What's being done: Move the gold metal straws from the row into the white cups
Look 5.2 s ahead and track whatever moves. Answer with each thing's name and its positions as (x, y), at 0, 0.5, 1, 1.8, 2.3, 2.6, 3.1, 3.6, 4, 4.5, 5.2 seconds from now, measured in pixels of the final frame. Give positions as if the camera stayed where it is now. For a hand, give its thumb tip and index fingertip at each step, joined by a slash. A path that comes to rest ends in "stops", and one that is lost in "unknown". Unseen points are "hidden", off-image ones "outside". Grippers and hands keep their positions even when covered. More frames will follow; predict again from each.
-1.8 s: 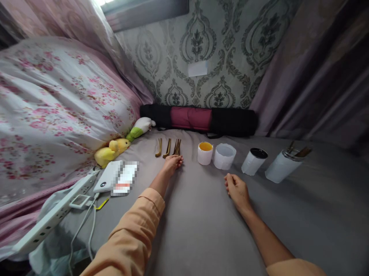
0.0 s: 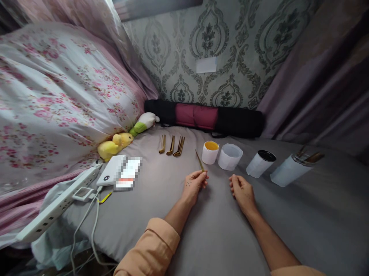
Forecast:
gold metal spoon straw: (201, 163) (202, 160) (209, 156) (228, 166) (233, 171) (230, 178) (233, 174) (233, 174) (234, 174) stops
left hand: (207, 172)/(208, 171) (209, 177)/(210, 172) (210, 179)/(214, 175) (214, 185)/(221, 182) (214, 188)/(221, 186) (215, 188)/(222, 187) (216, 188)/(220, 188) (216, 189)/(220, 187) (219, 193)/(221, 187) (222, 192)/(222, 188) (224, 195)/(225, 192)

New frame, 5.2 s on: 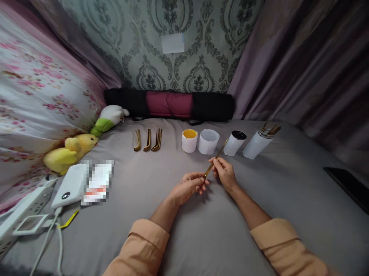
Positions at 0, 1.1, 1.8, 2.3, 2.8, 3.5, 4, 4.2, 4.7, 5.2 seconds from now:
gold metal spoon straw: (216, 159) (218, 163) (219, 162) (227, 157) (250, 140) (264, 123) (259, 121) (255, 123) (246, 128) (244, 129)
left hand: (207, 180)/(208, 176) (206, 181)/(206, 177) (205, 181)/(206, 177) (202, 178)/(205, 175) (198, 174)/(200, 171) (196, 173)/(198, 170) stops
right hand: (215, 160)/(210, 161) (236, 143)/(230, 146) (236, 142)/(232, 146) (248, 136)/(244, 141) (281, 119)/(273, 124) (302, 96)/(290, 101) (286, 98)/(276, 102) (274, 102)/(267, 107) (257, 112)/(252, 116) (250, 118)/(245, 122)

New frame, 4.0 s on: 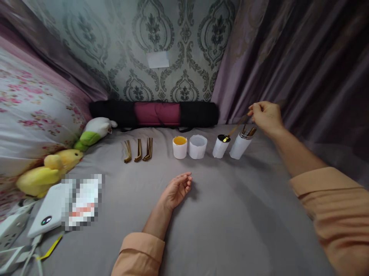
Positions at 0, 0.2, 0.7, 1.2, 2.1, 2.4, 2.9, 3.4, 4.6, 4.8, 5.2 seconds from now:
gold metal spoon straw: (238, 125) (235, 127) (228, 131) (227, 133) (226, 135) (225, 134) (225, 134) (226, 132) hidden hidden hidden
right hand: (255, 105)/(249, 109) (247, 109)/(242, 113) (235, 117)/(232, 121) (230, 123)/(227, 127) (229, 125)/(226, 128) (229, 126)/(225, 128) (227, 128)/(223, 129) (231, 132)/(227, 129) (205, 158)/(203, 161) (203, 161)/(200, 165) (202, 164)/(200, 167)

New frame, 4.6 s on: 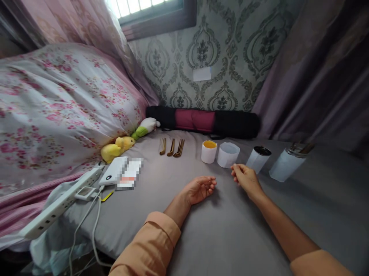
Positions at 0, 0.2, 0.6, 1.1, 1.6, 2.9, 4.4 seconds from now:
left hand: (212, 179)/(215, 179) (212, 179)/(215, 179) (214, 180)/(216, 179) (197, 165)/(197, 166) (180, 156)/(180, 155) (180, 153)/(181, 152) (181, 153)/(181, 153)
right hand: (234, 165)/(231, 169) (231, 169)/(228, 173) (230, 172)/(226, 176) stops

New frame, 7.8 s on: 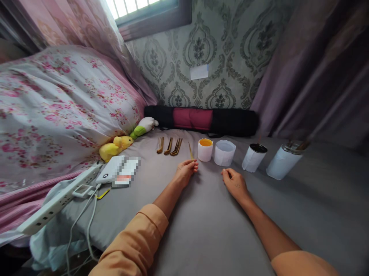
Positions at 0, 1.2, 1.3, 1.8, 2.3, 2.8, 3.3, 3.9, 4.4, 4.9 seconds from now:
gold metal spoon straw: (191, 153) (193, 148) (193, 146) (207, 148) (219, 153) (222, 165) (227, 165) (228, 166) stops
left hand: (196, 163)/(197, 161) (199, 167)/(202, 164) (200, 168)/(203, 165) (202, 171)/(206, 168) (204, 174)/(209, 170) (206, 177)/(211, 173) (207, 178)/(212, 176) (205, 177)/(210, 177) (207, 176)/(209, 176) (209, 175)/(211, 176)
right hand: (224, 170)/(221, 175) (222, 171)/(219, 174) (222, 171)/(219, 174) (223, 170)/(220, 172) (223, 168)/(219, 168) (222, 170)/(220, 167) (221, 169)/(218, 168) (221, 169)/(219, 169) (225, 168)/(222, 169) (225, 168)/(222, 169)

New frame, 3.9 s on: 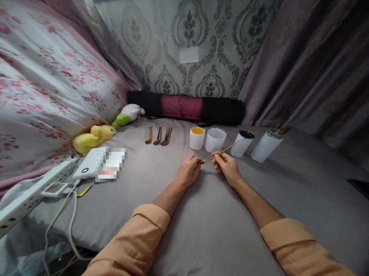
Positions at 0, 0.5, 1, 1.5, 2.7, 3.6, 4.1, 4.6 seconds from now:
left hand: (199, 163)/(204, 163) (202, 162)/(203, 163) (204, 161)/(205, 162) (207, 165)/(209, 165) (205, 168)/(208, 166) stops
right hand: (216, 155)/(212, 155) (219, 154)/(215, 155) (219, 154)/(216, 155) (218, 154)/(214, 155) (222, 152)/(217, 155) (235, 146)/(230, 148) (240, 143)/(236, 146) (241, 142)/(237, 145)

